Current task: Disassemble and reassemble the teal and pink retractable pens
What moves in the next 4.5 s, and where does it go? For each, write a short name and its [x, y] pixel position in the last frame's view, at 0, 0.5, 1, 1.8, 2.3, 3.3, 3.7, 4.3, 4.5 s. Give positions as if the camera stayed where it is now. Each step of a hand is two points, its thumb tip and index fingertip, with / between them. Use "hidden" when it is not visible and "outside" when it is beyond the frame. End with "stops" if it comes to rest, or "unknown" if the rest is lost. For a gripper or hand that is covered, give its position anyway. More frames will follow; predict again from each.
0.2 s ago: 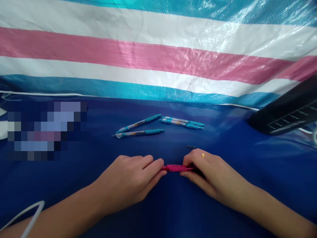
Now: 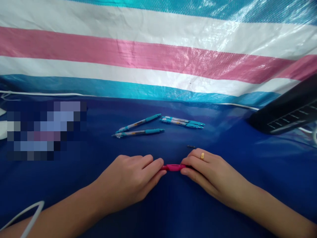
pink pen grip section: [175, 168] [179, 164] [201, 152] [187, 139] [189, 141] stops
pink pen body with red ink refill: [163, 167] [166, 165] [163, 158] [165, 158] [165, 158] [165, 162] [166, 163] [173, 173] [170, 168]
small metal spring: [191, 147] [191, 147] [191, 147] [191, 147] [191, 149] [182, 163] [180, 163] [181, 166] [182, 168]
left hand: [163, 171]/[161, 166] [160, 168]/[167, 161] [149, 160]/[150, 166] [155, 160]/[152, 165] [154, 161]/[155, 161] [154, 164]/[154, 166] [156, 167]/[157, 165] [157, 174]/[170, 167] [159, 172]/[167, 164]
right hand: [183, 171]/[182, 170] [187, 168]/[186, 168] [210, 148]/[209, 152] [196, 147]/[191, 146] [194, 152]/[189, 152] [189, 165]/[182, 166] [188, 168]/[181, 168] [186, 176]/[177, 178] [188, 168]/[180, 160]

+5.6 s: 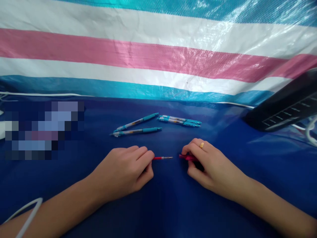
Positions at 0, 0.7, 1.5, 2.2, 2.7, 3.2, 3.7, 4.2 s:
pink pen grip section: [189, 157] [185, 163] [182, 160] [178, 155] [176, 158] [173, 165] [171, 159] [186, 153]
pink pen body with red ink refill: [158, 158] [161, 162] [167, 161] [161, 156] [161, 158] [160, 166] [158, 160] [158, 154]
small metal spring: [168, 157] [173, 162] hidden hidden hidden hidden hidden hidden
left hand: [151, 160]/[151, 162] [153, 164]/[154, 163] [155, 169]/[165, 157] [155, 159]/[152, 159] [156, 162]/[153, 161] [157, 170]/[161, 160] [156, 164]/[156, 158] [150, 157]/[149, 157]
right hand: [191, 161]/[184, 161] [186, 167]/[175, 164] [184, 166]/[178, 164] [189, 158]/[187, 158] [187, 163]/[184, 164] [182, 166]/[177, 169] [185, 161]/[179, 160] [197, 155]/[198, 156]

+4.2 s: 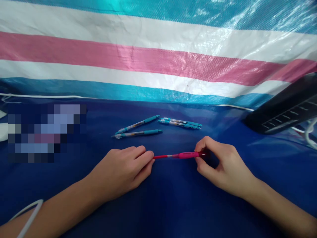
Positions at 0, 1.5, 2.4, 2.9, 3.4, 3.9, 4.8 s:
pink pen grip section: [187, 155] [191, 150] [203, 145] [183, 172] [181, 171] [195, 161] [196, 162]
pink pen body with red ink refill: [159, 157] [159, 181] [161, 172] [174, 193] [173, 200] [162, 161] [163, 161]
left hand: [152, 159]/[150, 159] [154, 178]/[149, 180] [147, 165]/[155, 168] [159, 173]/[161, 184] [162, 175]/[162, 186] [156, 162]/[153, 164] [155, 162]/[153, 165]
right hand: [198, 157]/[199, 159] [200, 150]/[201, 152] [203, 148]/[200, 148] [173, 175]/[170, 173] [175, 172]/[171, 175] [188, 164]/[189, 168] [189, 166]/[191, 169]

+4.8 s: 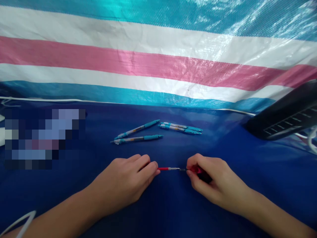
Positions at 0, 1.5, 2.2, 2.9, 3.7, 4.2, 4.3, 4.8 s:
pink pen grip section: [197, 170] [196, 159] [189, 169] [193, 165] [193, 163] [190, 163] [187, 165] [173, 178]
pink pen body with red ink refill: [163, 169] [163, 168] [163, 167] [162, 166] [162, 165] [162, 164] [162, 165] [165, 176]
small metal spring: [183, 170] [176, 168] [176, 167] [176, 166] [175, 164] hidden hidden hidden
left hand: [155, 170]/[153, 172] [157, 173]/[157, 171] [156, 171]/[157, 170] [157, 171]/[156, 169] [156, 169]/[155, 168] [155, 169]/[155, 168] [156, 169]/[156, 168] [152, 179]/[168, 174]
right hand: [190, 174]/[192, 177] [195, 156]/[196, 160] [191, 166]/[196, 173] [196, 162]/[200, 168] [196, 160]/[199, 164] [192, 159]/[195, 165] [189, 164]/[191, 168] [185, 188]/[172, 183]

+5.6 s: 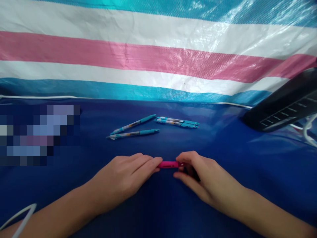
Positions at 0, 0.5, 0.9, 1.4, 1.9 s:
right hand: [177, 172]/[174, 169] [178, 172]/[180, 179] [179, 171]/[179, 179] [178, 170]/[179, 175] [178, 173]/[179, 180]

